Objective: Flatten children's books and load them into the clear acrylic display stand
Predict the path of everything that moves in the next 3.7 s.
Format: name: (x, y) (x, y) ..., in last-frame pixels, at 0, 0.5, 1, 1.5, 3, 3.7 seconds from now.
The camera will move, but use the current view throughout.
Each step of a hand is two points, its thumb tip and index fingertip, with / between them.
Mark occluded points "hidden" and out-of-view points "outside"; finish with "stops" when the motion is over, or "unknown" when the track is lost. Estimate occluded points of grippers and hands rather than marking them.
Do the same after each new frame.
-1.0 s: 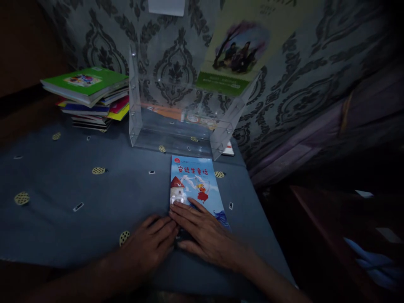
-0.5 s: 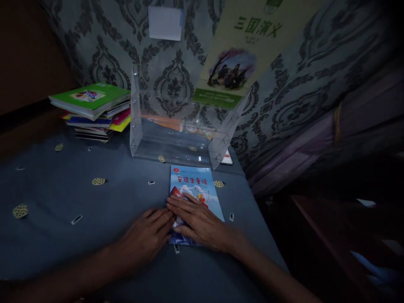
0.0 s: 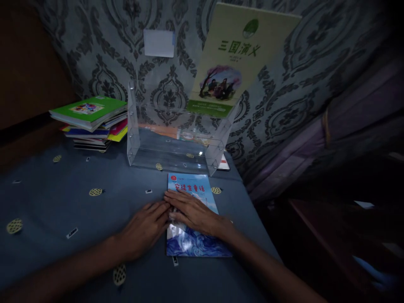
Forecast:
left hand: (168, 222)/(173, 214) (170, 194)/(175, 189) (173, 184)/(177, 178) (182, 186)/(187, 180) (207, 190)/(211, 183) (215, 224)/(220, 210)
right hand: (168, 216)/(161, 198) (168, 187)/(164, 177) (181, 187)/(182, 175) (199, 188)/(199, 177) (218, 256)/(216, 228) (223, 279)/(223, 249)

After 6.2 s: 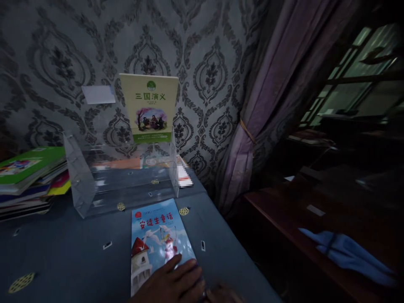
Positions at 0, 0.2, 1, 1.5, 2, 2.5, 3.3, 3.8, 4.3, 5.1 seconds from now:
blue fairy tale book: (162, 251) (162, 251) (162, 251) (162, 251) (162, 251) (162, 251) (162, 251) (162, 251) (157, 252) (155, 243)
left hand: (192, 299)/(203, 285) (193, 299)/(203, 284) outside/(197, 267) (176, 267)/(177, 235) (160, 235)/(160, 216) (151, 225)/(149, 209) (150, 225)/(148, 209) (133, 209)/(132, 201) (141, 222)/(143, 220) (116, 275)/(138, 252)

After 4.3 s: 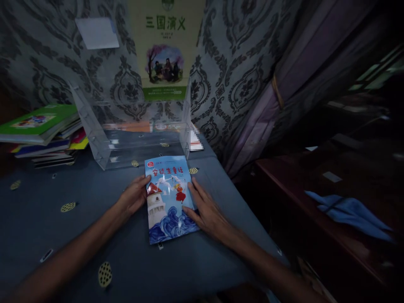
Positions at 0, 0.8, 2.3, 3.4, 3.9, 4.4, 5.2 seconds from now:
blue fairy tale book: (170, 197) (172, 190) (173, 212) (181, 201) (172, 169) hidden outside
left hand: (156, 175)/(158, 174) (141, 205)/(157, 193) (145, 231)/(165, 226) (153, 202)/(164, 190) (144, 174)/(149, 177) (104, 23)/(121, 83) outside
right hand: (185, 207)/(188, 181) (188, 182)/(186, 179) (166, 192)/(174, 173) (206, 216)/(196, 197) unknown

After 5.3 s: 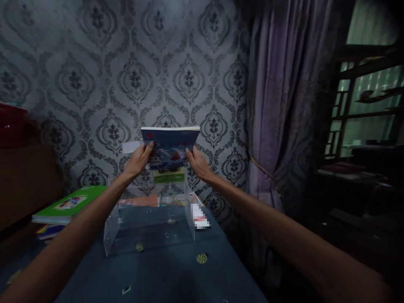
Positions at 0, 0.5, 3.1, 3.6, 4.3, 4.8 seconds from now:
blue fairy tale book: (169, 151) (168, 154) (167, 161) stops
left hand: (152, 141)/(157, 145) (154, 144)/(157, 150) (154, 153)/(156, 154) (152, 155)/(155, 157) stops
right hand: (185, 148)/(181, 145) (183, 151)/(179, 149) (182, 153)/(180, 157) stops

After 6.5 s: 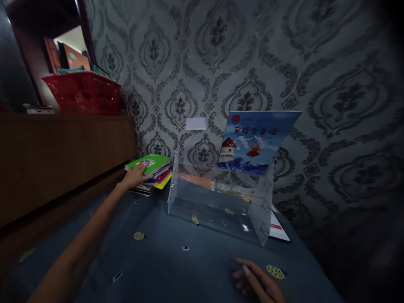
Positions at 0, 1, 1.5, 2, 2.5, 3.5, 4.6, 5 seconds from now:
bright green book with cartoon picture: (149, 163) (147, 167) (148, 158) (140, 219) (137, 244) (195, 281) (219, 295) (219, 295)
left hand: (151, 174)/(148, 166) (151, 185)/(151, 171) (142, 164)/(144, 162) (140, 248)/(150, 228) (141, 229)/(140, 214) (193, 264)/(192, 241) (195, 243)/(199, 232) (195, 244)/(200, 233)
right hand: (241, 264)/(232, 262) (244, 265)/(230, 262) (244, 265)/(230, 263) (242, 266)/(230, 264) (239, 267)/(227, 264) (239, 271)/(229, 263) (239, 266)/(231, 248) (240, 267)/(232, 249)

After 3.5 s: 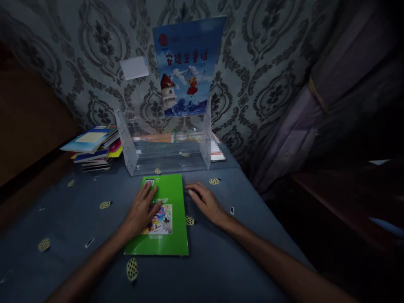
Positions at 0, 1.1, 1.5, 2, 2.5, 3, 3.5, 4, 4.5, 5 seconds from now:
bright green book with cartoon picture: (159, 212) (177, 211) stops
left hand: (159, 203)/(157, 188) (159, 188)/(162, 179) (159, 188)/(162, 179) (160, 188)/(167, 178) (179, 184)/(188, 176) (185, 180)/(195, 175) (182, 180)/(195, 174) (183, 179)/(192, 170) (171, 181)/(179, 173) (163, 183)/(166, 176)
right hand: (190, 191)/(183, 190) (193, 188)/(187, 179) (193, 188)/(188, 180) (193, 188)/(188, 180) (194, 188)/(188, 180) (195, 187)/(187, 178) (196, 183)/(188, 176) (193, 180)/(187, 172) stops

